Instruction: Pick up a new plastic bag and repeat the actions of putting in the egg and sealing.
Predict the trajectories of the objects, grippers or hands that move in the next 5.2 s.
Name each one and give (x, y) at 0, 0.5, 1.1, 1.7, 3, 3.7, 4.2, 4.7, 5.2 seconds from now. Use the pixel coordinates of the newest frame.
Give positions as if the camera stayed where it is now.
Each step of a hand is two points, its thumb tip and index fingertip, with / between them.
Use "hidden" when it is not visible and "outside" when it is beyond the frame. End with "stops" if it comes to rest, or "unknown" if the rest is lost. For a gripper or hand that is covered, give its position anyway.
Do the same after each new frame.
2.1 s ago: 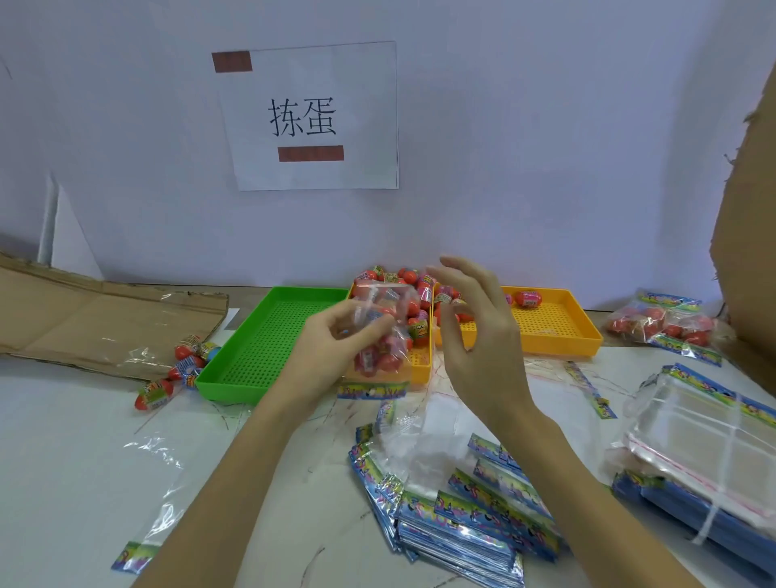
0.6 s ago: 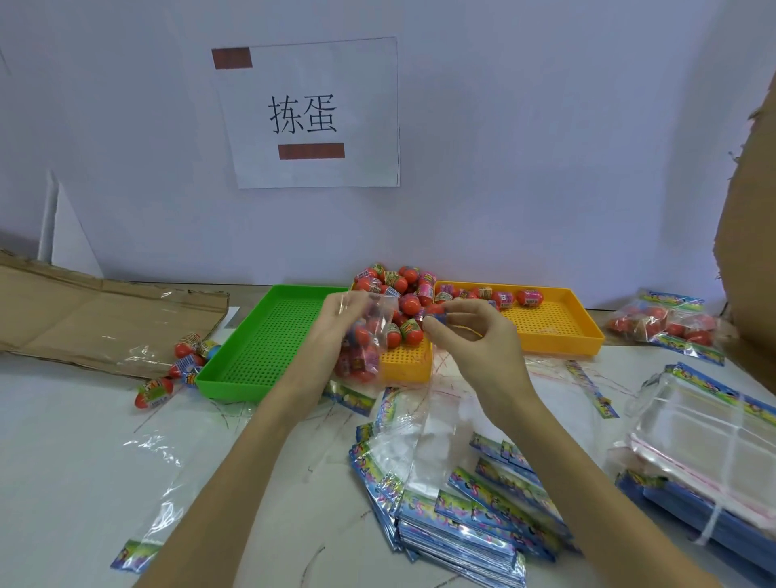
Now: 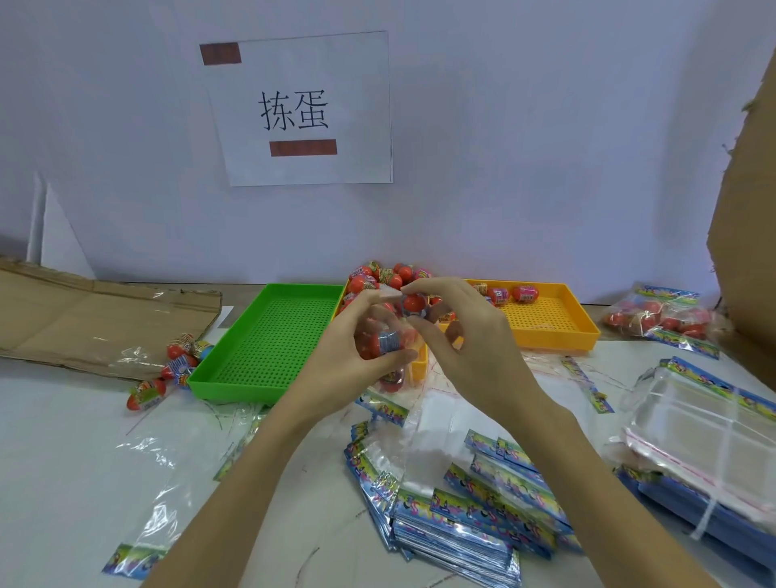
clear plastic bag with colorful header: (388, 363) (389, 362) (389, 372) (388, 373) (388, 349) (394, 339) (391, 329) (399, 352) (395, 355)
red toy egg with blue wrapper: (413, 306) (406, 315) (397, 341) (398, 347) (399, 323) (408, 310) (409, 306) (406, 324) hidden
left hand: (416, 352)/(404, 297) (409, 342)/(397, 303) (420, 354)/(408, 312) (405, 361)/(413, 307) (399, 339)/(396, 328) (399, 335)/(389, 319) (399, 334)/(395, 305) (392, 306)/(406, 324) (382, 308)/(385, 303)
right hand: (414, 317)/(407, 289) (411, 323)/(408, 299) (422, 329)/(404, 327) (395, 352)/(396, 344) (417, 330)/(398, 302) (423, 325)/(425, 304) (440, 307)/(434, 299) (434, 314)/(425, 314) (437, 289)/(446, 278)

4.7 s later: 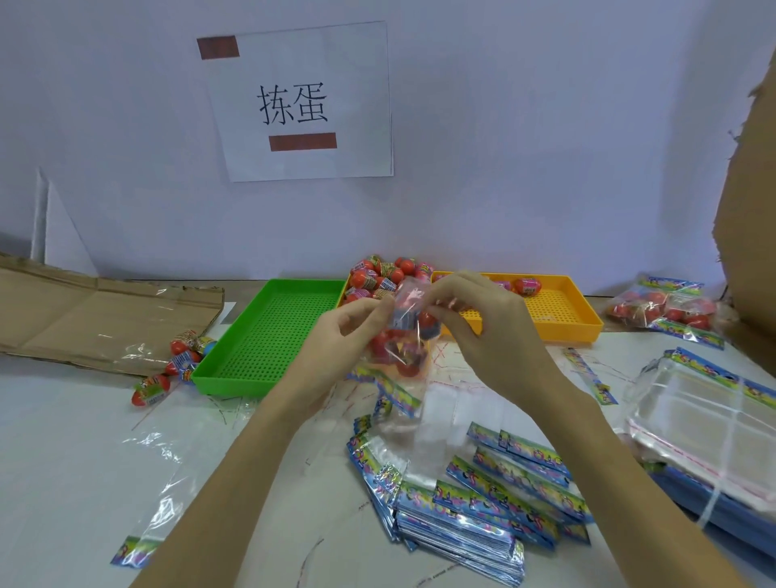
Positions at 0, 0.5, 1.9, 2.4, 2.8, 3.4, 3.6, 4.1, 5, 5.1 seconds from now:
clear plastic bag with colorful header: (400, 346) (397, 348) (409, 349) (415, 352) (425, 351) (418, 368) (421, 368) (421, 374) (403, 350) (402, 350)
thin adhesive backing strip: hidden hidden hidden (414, 297) (426, 297) (404, 302) (409, 303) (417, 314) (511, 284) (503, 289)
left hand: (393, 300)/(407, 318) (383, 301)/(386, 296) (395, 315)/(396, 301) (390, 309)/(390, 307) (393, 309)/(399, 305) (402, 308)/(410, 304) (402, 311)/(414, 309) (412, 324)/(420, 316) (373, 310)/(385, 305) (374, 310)/(384, 304)
right hand: (436, 307)/(426, 307) (438, 281)/(447, 271) (443, 283)/(452, 259) (440, 309)/(434, 308) (456, 305)/(440, 310) (417, 309)/(418, 300) (419, 311)/(419, 298) (427, 312)/(429, 308) (533, 285)/(533, 291) (518, 288)/(516, 296)

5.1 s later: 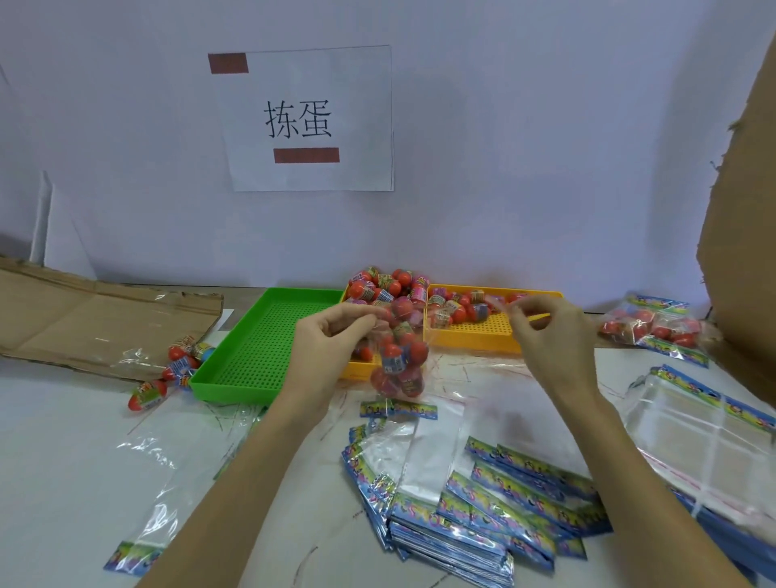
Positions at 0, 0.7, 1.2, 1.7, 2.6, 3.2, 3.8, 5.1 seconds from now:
clear plastic bag with colorful header: (399, 361) (403, 367) (402, 368) (402, 367) (398, 374) (413, 370) (402, 377) (408, 373)
left hand: (373, 322)/(382, 316) (374, 326)/(383, 317) (375, 326)/(384, 318) (375, 327)/(385, 319) (376, 330)/(384, 321) (390, 346)/(393, 316) (385, 339)/(381, 328) (368, 336)/(381, 334)
right hand: (512, 304)/(510, 311) (465, 346)/(440, 337) (470, 331)/(448, 368) (424, 335)/(422, 340) (440, 316)/(428, 343) (437, 337)/(429, 331) (430, 340)/(425, 336) (459, 342)/(434, 335)

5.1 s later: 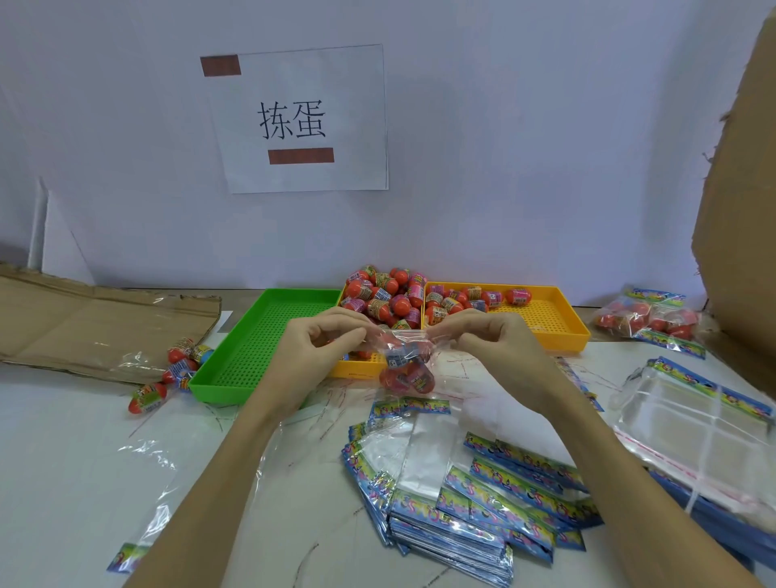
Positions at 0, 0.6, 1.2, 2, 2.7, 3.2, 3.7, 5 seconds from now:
clear plastic bag with colorful header: (406, 370) (401, 370) (384, 385) (394, 404) (393, 404) (394, 408) (398, 363) (415, 324)
left hand: (365, 334)/(378, 332) (382, 345)/(376, 322) (399, 350)/(394, 338) (419, 372)/(424, 345) (419, 374)/(422, 345) (422, 373)/(423, 348) (394, 326)/(389, 318) (384, 313)/(392, 330)
right hand: (456, 338)/(431, 332) (429, 343)/(423, 329) (445, 320)/(439, 358) (432, 323)/(423, 347) (449, 321)/(419, 342) (473, 296)/(447, 323) (413, 343)/(414, 348) (456, 306)/(446, 319)

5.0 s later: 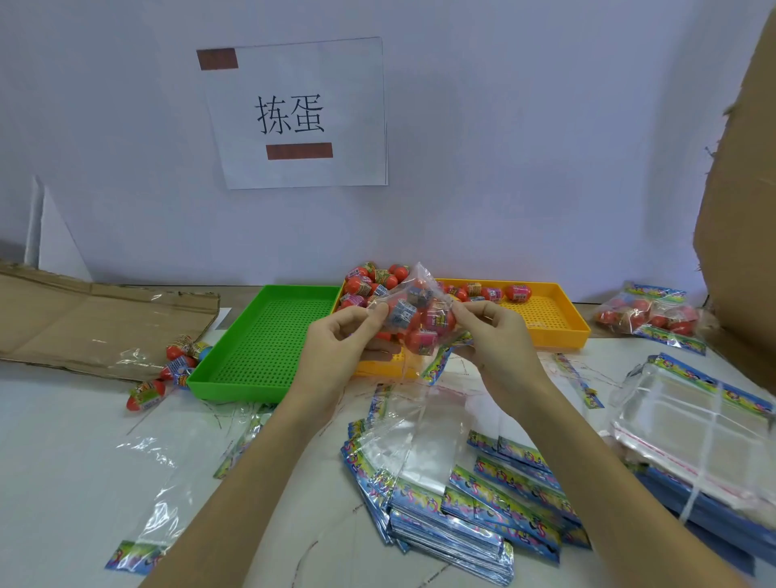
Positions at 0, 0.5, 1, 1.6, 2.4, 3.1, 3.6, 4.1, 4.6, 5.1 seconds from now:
clear plastic bag with colorful header: (415, 320) (406, 310) (411, 308) (407, 308) (405, 342) (392, 360) (622, 306) stops
clear plastic bag with colorful header: hidden hidden hidden hidden hidden hidden (456, 438) (467, 442) (410, 315) (391, 322)
left hand: (384, 309)/(391, 327) (364, 298)/(372, 313) (370, 296)/(384, 315) (378, 315)/(369, 316) (378, 310)/(379, 317) (361, 304)/(366, 311) (416, 348)/(418, 339) (491, 432)/(486, 427) (369, 315)/(386, 324) (382, 314)/(377, 321)
right hand: (455, 303)/(446, 315) (414, 332)/(410, 339) (430, 332)/(425, 335) (414, 342)/(411, 344) (439, 308)/(435, 310) (429, 322)/(418, 337) (521, 309)/(516, 301) (506, 316)/(497, 304) (439, 327)/(427, 332) (450, 331)/(441, 327)

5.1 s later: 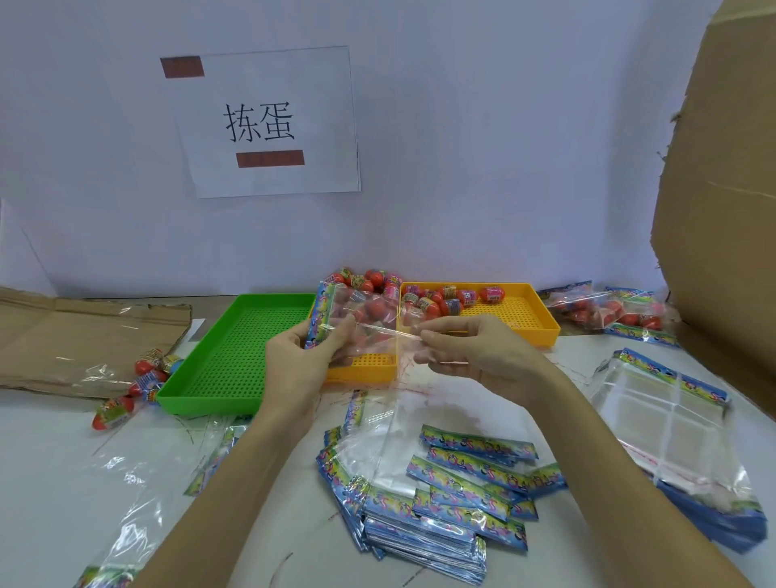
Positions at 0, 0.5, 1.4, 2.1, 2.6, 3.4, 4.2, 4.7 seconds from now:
clear plastic bag with colorful header: (364, 327) (364, 321) (381, 336) (357, 376) (364, 371) (326, 341) (357, 372) (355, 379)
red toy egg with greenish wrapper: hidden hidden hidden hidden hidden (382, 333) (373, 316) (354, 338)
left hand: (354, 320)/(350, 327) (362, 324)/(334, 296) (365, 345)/(373, 302) (400, 371)/(388, 313) (407, 399)/(390, 320) (339, 331)/(319, 318) (383, 361)/(363, 334) (381, 349)/(371, 327)
right hand: (422, 335)/(414, 331) (426, 316)/(417, 319) (423, 312)/(415, 317) (375, 352)/(370, 347) (383, 352)/(376, 361) (375, 342)/(371, 343) (384, 315)/(374, 291) (373, 324)/(367, 323)

